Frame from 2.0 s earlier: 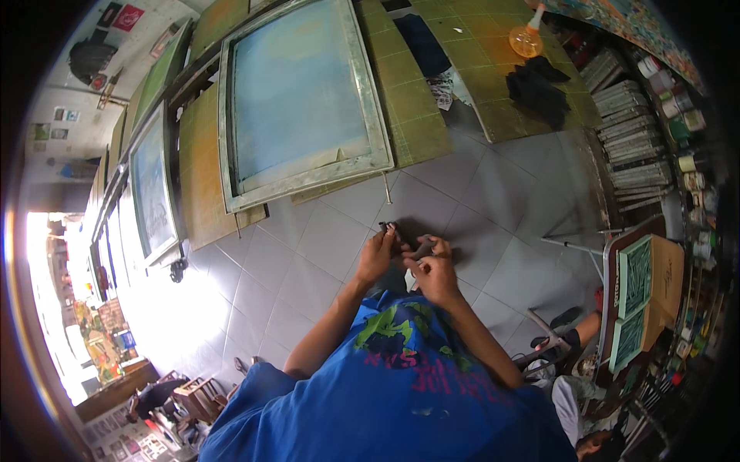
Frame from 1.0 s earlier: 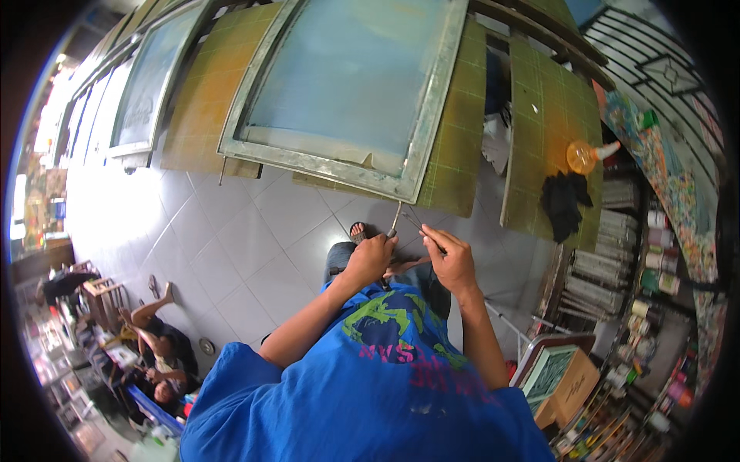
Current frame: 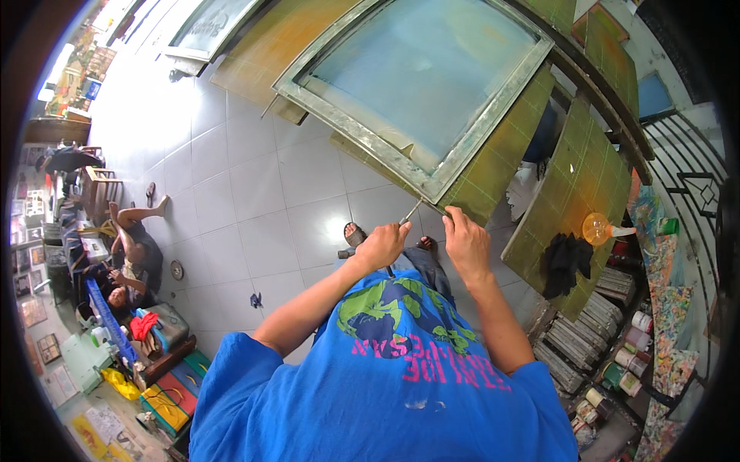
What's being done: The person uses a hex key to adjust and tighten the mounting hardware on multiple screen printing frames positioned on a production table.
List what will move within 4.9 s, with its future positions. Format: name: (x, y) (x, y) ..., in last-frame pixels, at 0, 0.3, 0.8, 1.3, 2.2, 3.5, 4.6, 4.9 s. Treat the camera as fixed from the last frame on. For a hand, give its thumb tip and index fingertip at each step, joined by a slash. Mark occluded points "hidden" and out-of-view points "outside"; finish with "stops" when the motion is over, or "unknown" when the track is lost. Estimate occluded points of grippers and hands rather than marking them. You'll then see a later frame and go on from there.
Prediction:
black Y-shaped socket wrench: (372, 248) (385, 253) (392, 251) (390, 251) (392, 250) (389, 248) stops
small open-ended spanner: (439, 210) (436, 207) (431, 195) (439, 199) (374, 179) (484, 190) stops
left hand: (409, 232)/(396, 236) (408, 220)/(407, 248) (406, 216)/(402, 248) (407, 216)/(398, 242) (411, 230)/(410, 245) (423, 224)/(410, 223) (406, 227)/(410, 213) (406, 219)/(413, 214)
right hand: (446, 218)/(449, 214) (443, 216)/(446, 213) (434, 206)/(422, 188) (452, 183)/(425, 195) (356, 170)/(362, 166) (398, 240)/(390, 243) (395, 240)/(387, 238) (395, 237)/(390, 237)

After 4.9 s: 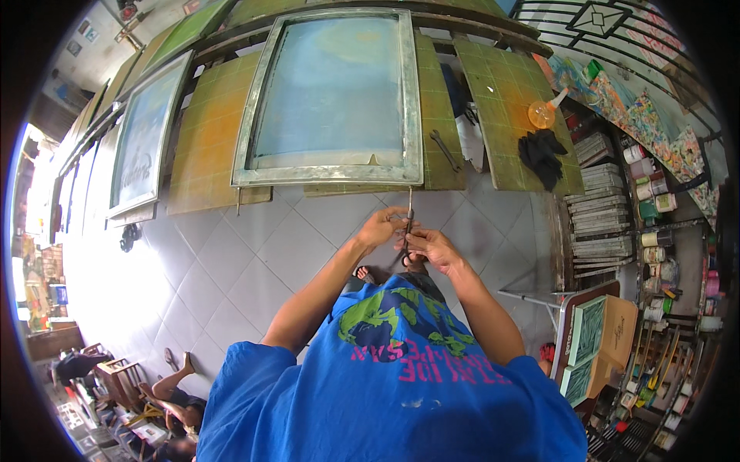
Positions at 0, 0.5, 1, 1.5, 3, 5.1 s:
black Y-shaped socket wrench: (406, 247) (410, 250) (411, 247) (422, 254) (425, 244) (320, 280)
long metal bolt: (410, 199) (411, 199) (411, 197) (413, 196) (411, 199) (208, 181)
left hand: (407, 216)/(409, 210) (416, 198)/(413, 207) (411, 197)/(421, 202) (418, 199)/(414, 206) (413, 193)/(419, 204) (293, 255)/(314, 253)
right hand: (409, 236)/(405, 240) (405, 233)/(402, 237) (404, 230)/(398, 236) (422, 234)/(408, 243) (414, 214)/(418, 225) (304, 254)/(303, 248)

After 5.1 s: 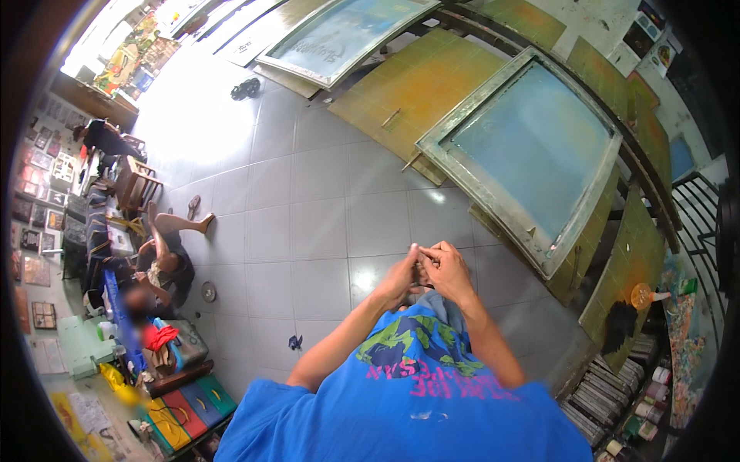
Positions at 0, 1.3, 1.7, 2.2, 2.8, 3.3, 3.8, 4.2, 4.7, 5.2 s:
black Y-shaped socket wrench: (417, 281) (384, 174) (379, 172) (387, 169) (382, 222) (386, 223) (385, 230) (386, 228) (380, 227) (381, 223)
small open-ended spanner: hidden hidden hidden hidden (575, 267) (488, 226) (427, 178) (424, 173) (428, 168) (435, 177)
long metal bolt: (410, 163) (398, 188) (393, 183) (400, 181) (403, 183) (405, 182) (409, 185) (406, 182) stops
metal screen printing frame with plain blue mesh: (530, 150) (525, 139) (523, 133) (523, 132) (518, 140) stops
left hand: (416, 244)/(430, 256) (408, 163)/(398, 166) (398, 157)/(387, 162) (402, 154)/(394, 157) (393, 198)/(397, 215) (397, 201)/(398, 219) (403, 202)/(404, 225) (403, 203)/(405, 228) (402, 204)/(400, 225) (399, 192)/(392, 213)
right hand: (427, 252)/(428, 245) (561, 234)/(576, 238) (557, 226)/(572, 229) (564, 222)/(580, 224) (576, 273)/(579, 276) (501, 244)/(506, 241) (435, 188)/(436, 183) (432, 177)/(435, 174) (435, 178)/(439, 175) (440, 183)/(444, 182)

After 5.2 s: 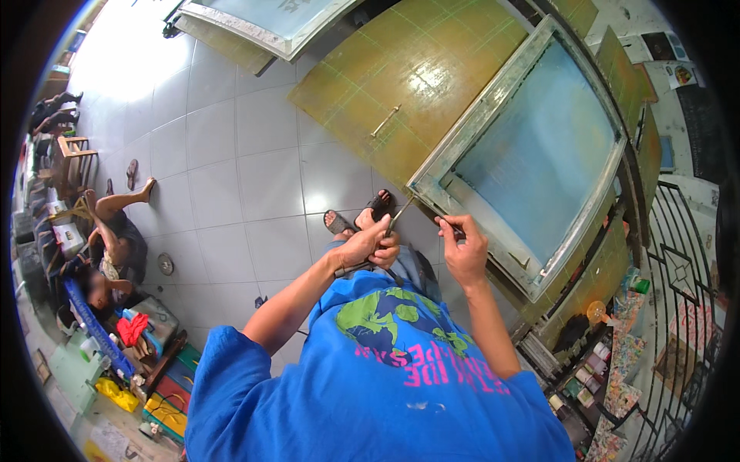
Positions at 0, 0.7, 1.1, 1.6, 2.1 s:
small open-ended spanner: (442, 222) (435, 204) (442, 214) (393, 180) (352, 154)
right hand: (444, 224)/(449, 224) (447, 189)/(434, 164) (460, 225)/(424, 201) (425, 168)/(415, 187) (337, 147)/(349, 154)

